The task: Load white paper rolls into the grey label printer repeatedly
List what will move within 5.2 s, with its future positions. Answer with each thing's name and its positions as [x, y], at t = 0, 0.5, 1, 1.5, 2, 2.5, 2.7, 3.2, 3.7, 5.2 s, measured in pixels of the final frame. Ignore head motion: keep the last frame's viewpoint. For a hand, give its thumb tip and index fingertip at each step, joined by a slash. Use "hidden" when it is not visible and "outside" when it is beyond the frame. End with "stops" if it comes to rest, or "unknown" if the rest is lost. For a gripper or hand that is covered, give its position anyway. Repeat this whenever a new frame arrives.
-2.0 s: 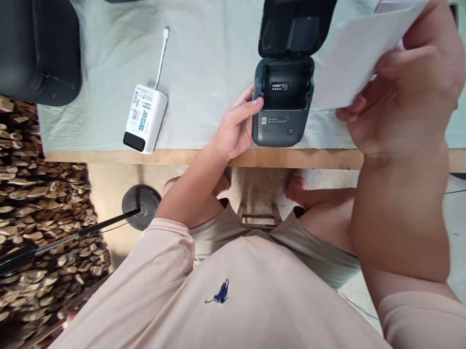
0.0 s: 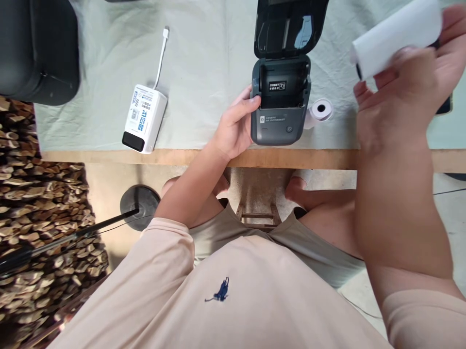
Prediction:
white paper roll with wide black core: [397, 39] [417, 39] [418, 47] [353, 42] [298, 90] [282, 96] [278, 96] [285, 106] [283, 103] [277, 128]
left hand: [262, 95]/[276, 87] [261, 96]/[276, 84] [261, 96]/[274, 89] [267, 100]/[277, 83] [272, 104]/[280, 87] [265, 93]/[278, 85] [265, 94]/[275, 87] [276, 132]/[276, 86] [277, 134]/[270, 73] [249, 94]/[266, 94]
right hand: [387, 71]/[425, 22] [417, 41]/[411, 27] [398, 53]/[411, 14] [341, 68]/[359, 13] [302, 95]/[298, 81] [283, 104]/[284, 104] [276, 118]/[277, 111] [320, 76]/outside [316, 49]/[312, 5] [286, 101]/[290, 60]

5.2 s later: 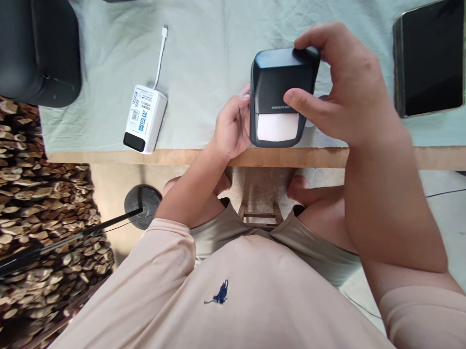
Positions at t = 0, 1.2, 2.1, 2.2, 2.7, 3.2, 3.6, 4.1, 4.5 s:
white paper roll with wide black core: [277, 126] [289, 91] [431, 25] [412, 26] [363, 60] [355, 64] stops
white paper roll with narrow core: [321, 107] [321, 107] [321, 107] [321, 107] [321, 107] [321, 107] [321, 108] [370, 84] [369, 67]
left hand: [248, 91]/[267, 91] [265, 100]/[278, 81] [261, 87]/[279, 77] [261, 86]/[280, 78] [264, 87]/[283, 68] [262, 88]/[281, 69] [262, 87]/[278, 70] stops
right hand: [287, 98]/[291, 55] [314, 48]/[312, 60] outside outside [341, 84]/[370, 39] [331, 111]/[340, 87] [307, 121]/[314, 102] [359, 102]/[368, 69] [360, 81]/[374, 36]

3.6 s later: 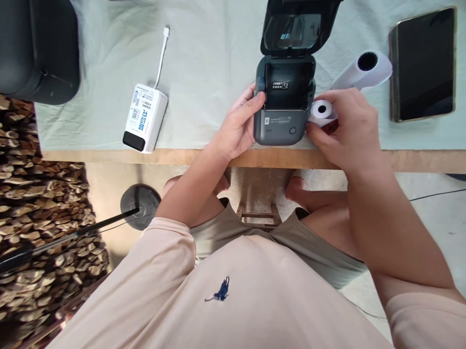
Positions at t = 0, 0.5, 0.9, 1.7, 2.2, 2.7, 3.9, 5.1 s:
grey label printer: [285, 100] [284, 99] [284, 100] [284, 104] [284, 103] [275, 96] [277, 95] [283, 97]
white paper roll with narrow core: [321, 111] [368, 90] [368, 75] [302, 77] [289, 88] [273, 88] [276, 94] [280, 123]
left hand: [264, 90]/[279, 74] [263, 90]/[280, 80] [265, 90]/[280, 76] [269, 96]/[280, 85] [269, 95]/[280, 83] [261, 84]/[280, 76] [273, 105]/[270, 82] [277, 124]/[270, 75]
right hand: [306, 124]/[313, 106] [357, 107]/[365, 75] [358, 87]/[372, 45] [297, 87]/[299, 69] [290, 95]/[283, 89] [265, 109]/[268, 103] [285, 100]/[297, 52] [292, 89]/[304, 38]

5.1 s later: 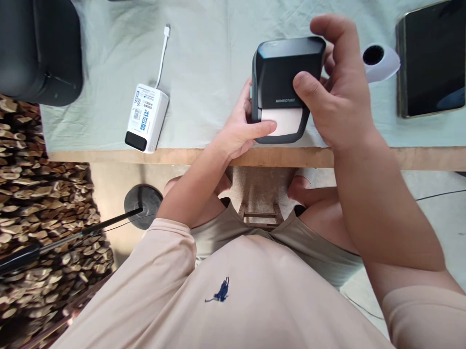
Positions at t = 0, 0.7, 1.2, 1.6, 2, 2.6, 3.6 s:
grey label printer: [284, 93] [284, 96] [285, 95] [282, 94] [287, 100] [286, 105] [277, 90]
white paper roll with narrow core: [282, 120] [277, 126] [277, 124] [274, 115] [291, 93] [294, 105] [351, 99]
left hand: [279, 122]/[270, 71] [261, 87]/[281, 79] [253, 92]/[261, 102] [239, 77]/[267, 81] [274, 100]/[280, 93] [279, 109]/[281, 87] [255, 84]/[279, 84]
right hand: [293, 84]/[305, 31] [281, 99]/[297, 50] unknown

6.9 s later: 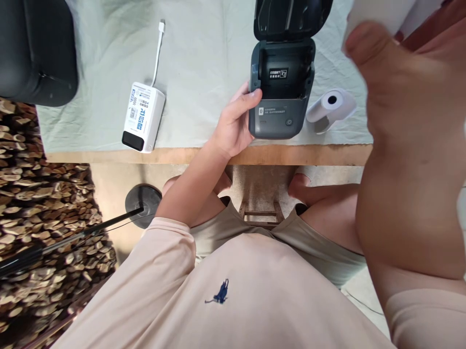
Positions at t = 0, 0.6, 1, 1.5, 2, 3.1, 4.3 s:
white paper roll with wide black core: [382, 15] [288, 82] [285, 85] [278, 91] [290, 100] [276, 130] [292, 95]
left hand: [263, 85]/[275, 83] [268, 99]/[284, 69] [269, 91]/[280, 82] [274, 104]/[271, 87] [277, 124]/[277, 74] [268, 92]/[284, 74] [275, 98]/[282, 82]
right hand: [349, 23]/outside [291, 98]/[299, 84] [298, 84]/[295, 82] [294, 90]/[294, 84] [342, 21]/outside [289, 112]/[295, 50] outside/[369, 34]

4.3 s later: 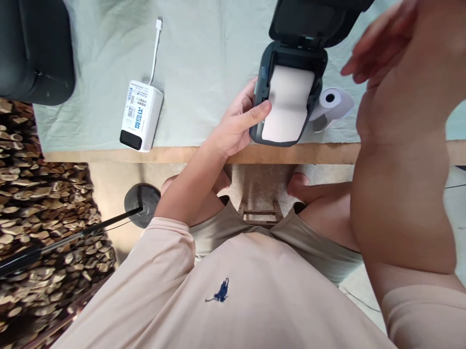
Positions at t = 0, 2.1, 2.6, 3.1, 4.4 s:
grey label printer: [285, 95] [284, 91] [284, 90] [284, 91] [277, 88]
white paper roll with wide black core: [291, 93] [374, 61] [386, 56] stops
white paper roll with narrow core: [329, 104] [329, 104] [331, 103] [346, 85] [276, 84]
left hand: [273, 97]/[281, 80] [267, 84]/[282, 69] [266, 85]/[282, 67] [266, 87]/[281, 74] [268, 87]/[272, 82]
right hand: outside/[367, 32] [362, 94]/[379, 45] [307, 119]/[339, 85] [335, 96]/[356, 71] [269, 108]/[275, 102]

